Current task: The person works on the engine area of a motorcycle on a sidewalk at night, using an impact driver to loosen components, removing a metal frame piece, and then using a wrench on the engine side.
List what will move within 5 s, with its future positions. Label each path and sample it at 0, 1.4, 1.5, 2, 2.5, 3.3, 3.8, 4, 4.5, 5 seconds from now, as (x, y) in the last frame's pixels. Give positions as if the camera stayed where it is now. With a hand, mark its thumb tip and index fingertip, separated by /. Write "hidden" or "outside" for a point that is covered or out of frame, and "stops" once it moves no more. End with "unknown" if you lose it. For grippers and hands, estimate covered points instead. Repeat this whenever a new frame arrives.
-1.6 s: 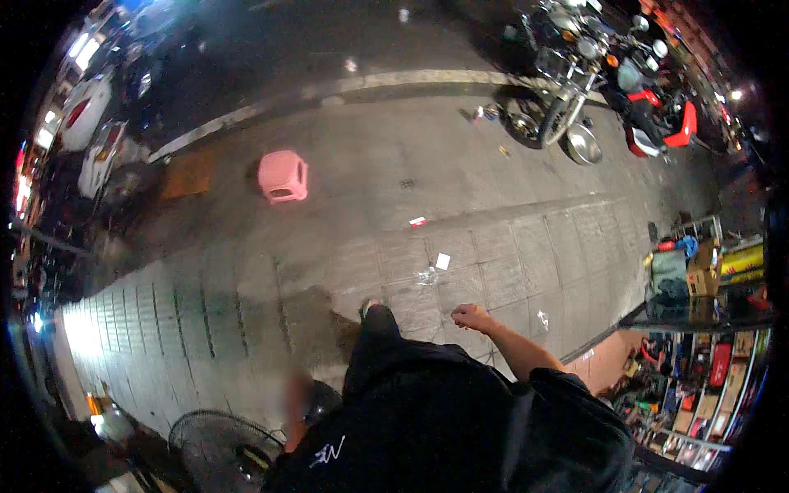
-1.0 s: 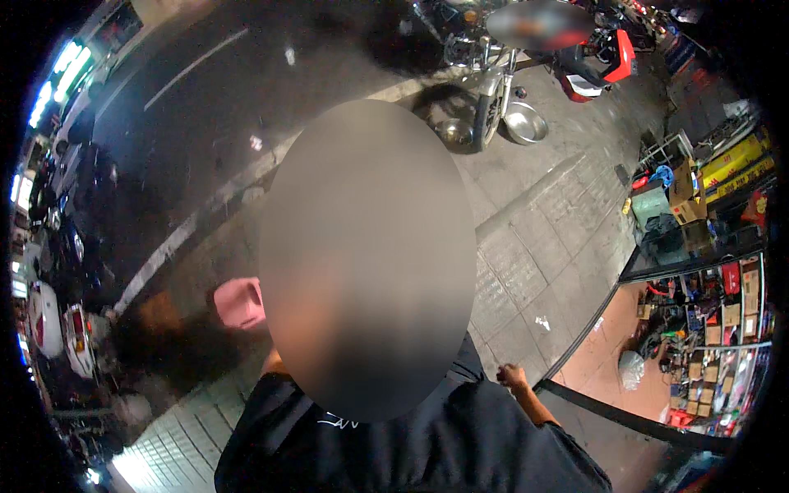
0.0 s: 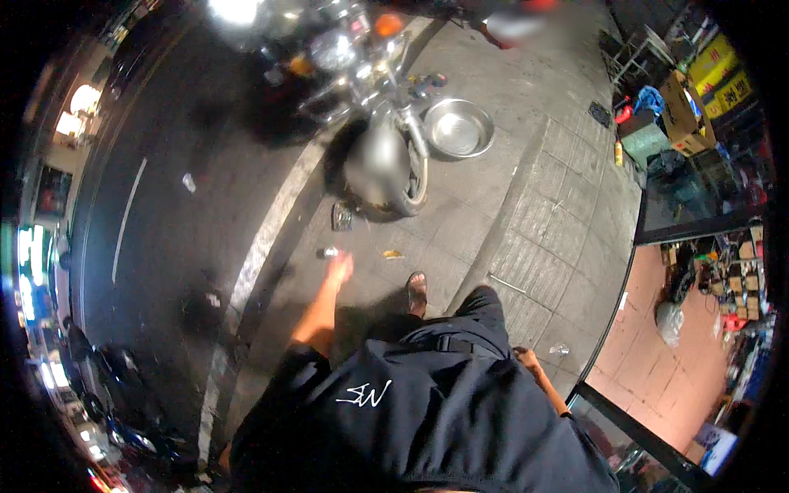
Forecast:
left hand: (356, 254)/(356, 258) outside outside outside outside (459, 29)/(458, 32) (465, 32)/(465, 34) (449, 67)/(449, 69) (400, 93)/(396, 96) (391, 98)/(387, 97)
right hand: (514, 353)/(512, 350) (567, 135)/(566, 137) (564, 116)/(564, 118) (532, 49)/(534, 51) (466, 27)/(465, 31) (425, 17)/(423, 19) (419, 49)/(419, 51) (418, 66)/(417, 69) (404, 72)/(401, 78) (367, 88)/(364, 86)

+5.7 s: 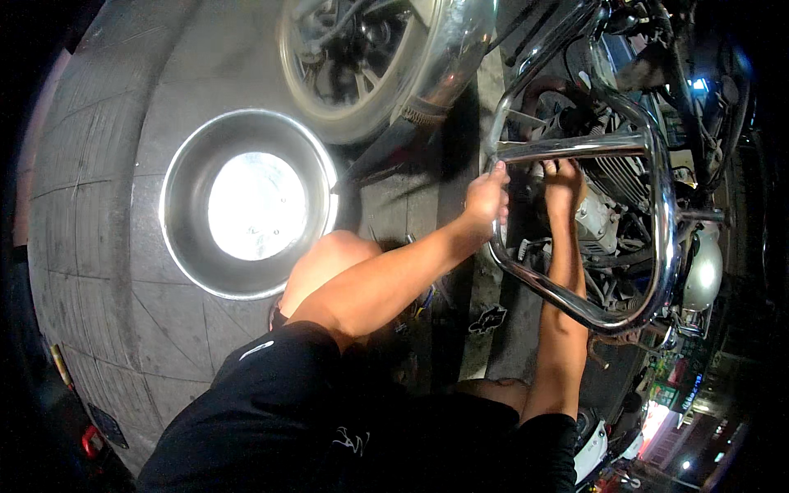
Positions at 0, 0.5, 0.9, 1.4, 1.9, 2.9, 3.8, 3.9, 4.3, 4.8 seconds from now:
claw hammer: (454, 301) (454, 301) (454, 301) (454, 301) (454, 301) (447, 277) (504, 284) (534, 279) (550, 214) (543, 211)
left hand: (500, 164)/(508, 183) (505, 164)/(514, 185) (503, 168)/(511, 188) (491, 153)/(501, 176) (436, 213)/(427, 213) (336, 310)/(339, 297) (460, 191)/(465, 194) (485, 195)/(491, 207) (496, 195)/(497, 207) (501, 199)/(502, 213)
right hand: (549, 160)/(555, 154) (551, 166)/(561, 165) (553, 171)/(560, 168) (536, 164)/(537, 160) (480, 305)/(483, 301) (437, 288)/(444, 279) (496, 299)/(504, 288) (531, 298)/(542, 285) (580, 230)/(592, 225) (580, 225)/(595, 218)

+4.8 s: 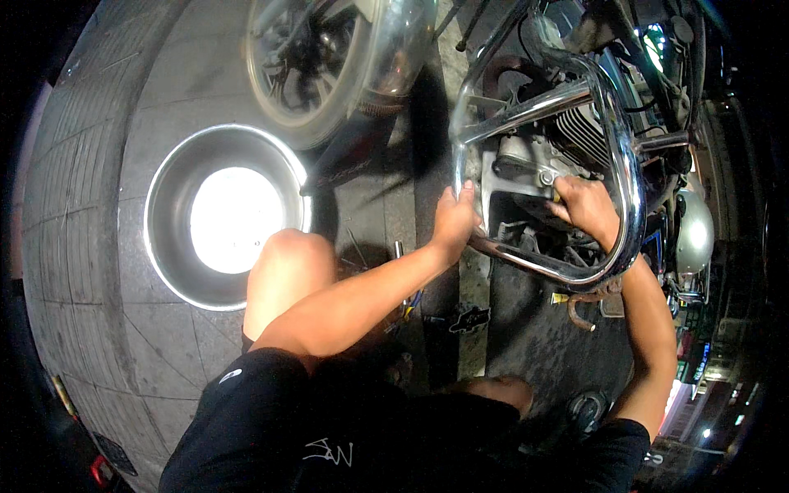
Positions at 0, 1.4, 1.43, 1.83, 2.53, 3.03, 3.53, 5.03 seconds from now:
claw hammer: (513, 187) (448, 282) (449, 282) (451, 281) (456, 288) (455, 279) (456, 279) (440, 295)
left hand: (468, 181)/(472, 195) (451, 71)/(449, 66) (456, 63)/(455, 59) (483, 70)/(489, 76) (492, 93)/(488, 98) (494, 89)/(495, 94) (494, 83)/(494, 87) (359, 263)/(358, 264)
right hand: (553, 197)/(568, 187) (461, 293)/(461, 287) (463, 294)/(462, 287) (463, 292)/(461, 290) (466, 300)/(469, 299) (464, 293)/(465, 296) (461, 292)/(461, 290) (397, 280)/(403, 276)

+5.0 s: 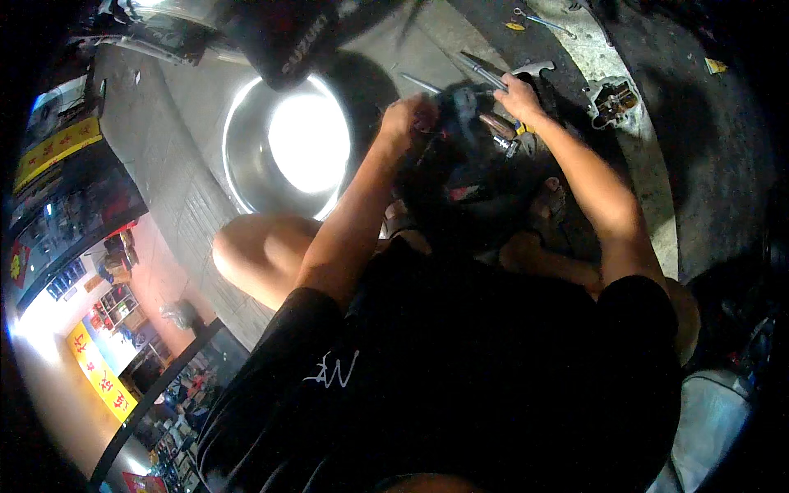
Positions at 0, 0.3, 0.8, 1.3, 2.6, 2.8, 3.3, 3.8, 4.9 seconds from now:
blue cordless impact driver: (462, 113) (462, 113) (452, 106) (463, 102) (555, 106) (561, 117) (639, 167) (616, 155) (616, 89)
long steel socket extension: (486, 73) (419, 88) (389, 125) (408, 123) (490, 57) (513, 51) (603, 66) (569, 66) outside
short steel socket: hidden hidden (410, 115) hidden (399, 133) stops
left hand: (427, 97)/(434, 99) (396, 71)/(409, 75) (396, 115)/(397, 123) (381, 96)/(392, 103) (458, 10)/(472, 16) (488, 4)/(503, 12) (516, 110)/(512, 113) (516, 152)/(514, 134) outside
right hand: (497, 94)/(503, 86) (432, 118)/(440, 108) (443, 127)/(454, 122) (452, 120)/(474, 114) (532, 121)/(533, 126) (539, 128)/(540, 119) (614, 165)/(615, 143) (579, 169)/(582, 145) (565, 92)/(572, 61)

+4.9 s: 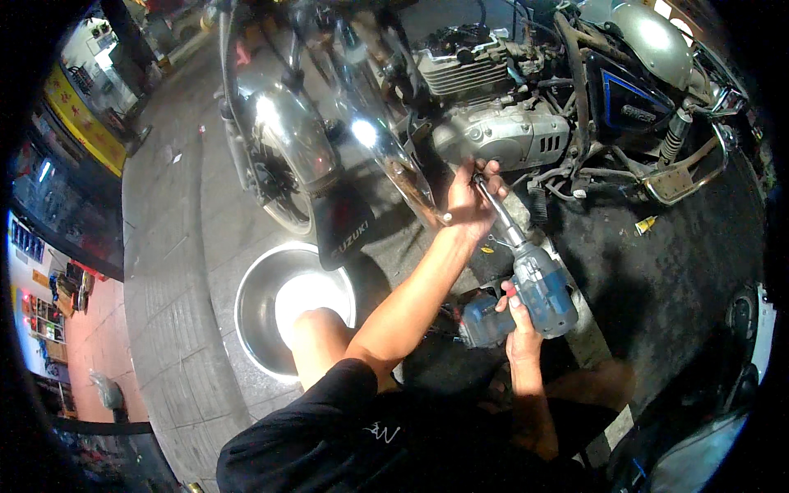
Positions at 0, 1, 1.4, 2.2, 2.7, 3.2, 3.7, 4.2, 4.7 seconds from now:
blue cordless impact driver: (538, 291) (540, 284) (494, 211) (461, 221) (446, 216) (468, 224) (474, 226) (479, 222) (473, 226)
long steel socket extension: (499, 212) (508, 209) (472, 143) (451, 162) (449, 152) (458, 160) (459, 161) (463, 156) (455, 159)
left hand: (468, 157)/(480, 165) (478, 153)/(495, 164) (467, 162)/(479, 169) (476, 220)/(462, 195) (368, 131)/(370, 128) (395, 89)/(403, 93) (414, 93)/(420, 87) (413, 80)/(428, 87) (412, 75)/(425, 81)
right hand: (514, 298)/(519, 279) (519, 288)/(516, 272) (474, 225)/(484, 216) (450, 219)/(465, 202) (446, 220)/(461, 204) (446, 234)/(452, 224) (445, 224)/(448, 221) (445, 222)/(448, 218) (447, 230)/(452, 222)

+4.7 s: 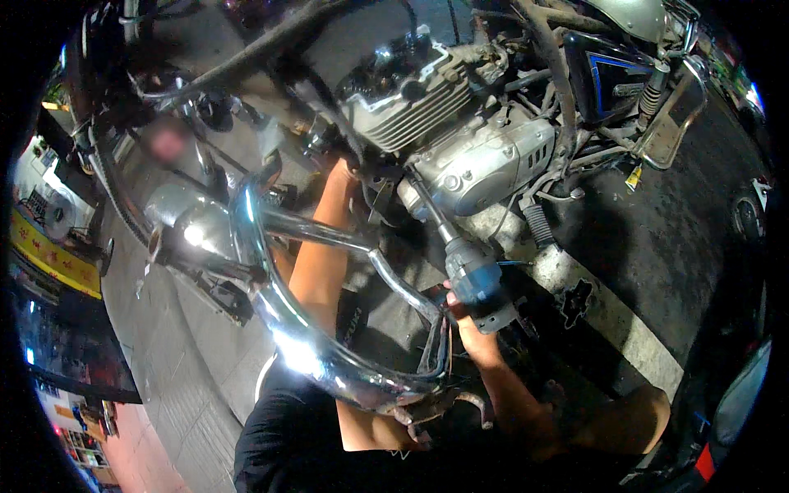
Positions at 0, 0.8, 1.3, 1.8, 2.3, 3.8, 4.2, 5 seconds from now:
blue cordless impact driver: (478, 283) (474, 289) (478, 287) (470, 282) (463, 275) (473, 268) (471, 269) (459, 283)
long steel socket extension: (434, 212) (435, 214) (438, 212) (420, 211) (404, 206) (411, 201) (412, 205) (398, 211)
left hand: (350, 121)/(367, 122) (347, 129)/(362, 127) (356, 128)/(369, 124) (342, 155)/(356, 150) (346, 152)/(352, 148) (353, 151)/(351, 158) stops
right hand: (452, 298)/(455, 286) (454, 304)/(457, 295) (452, 305)/(460, 291) (443, 302)/(448, 282) (444, 292)/(451, 265) (468, 272)/(457, 252) (468, 279)/(458, 259) (468, 279)/(451, 259)

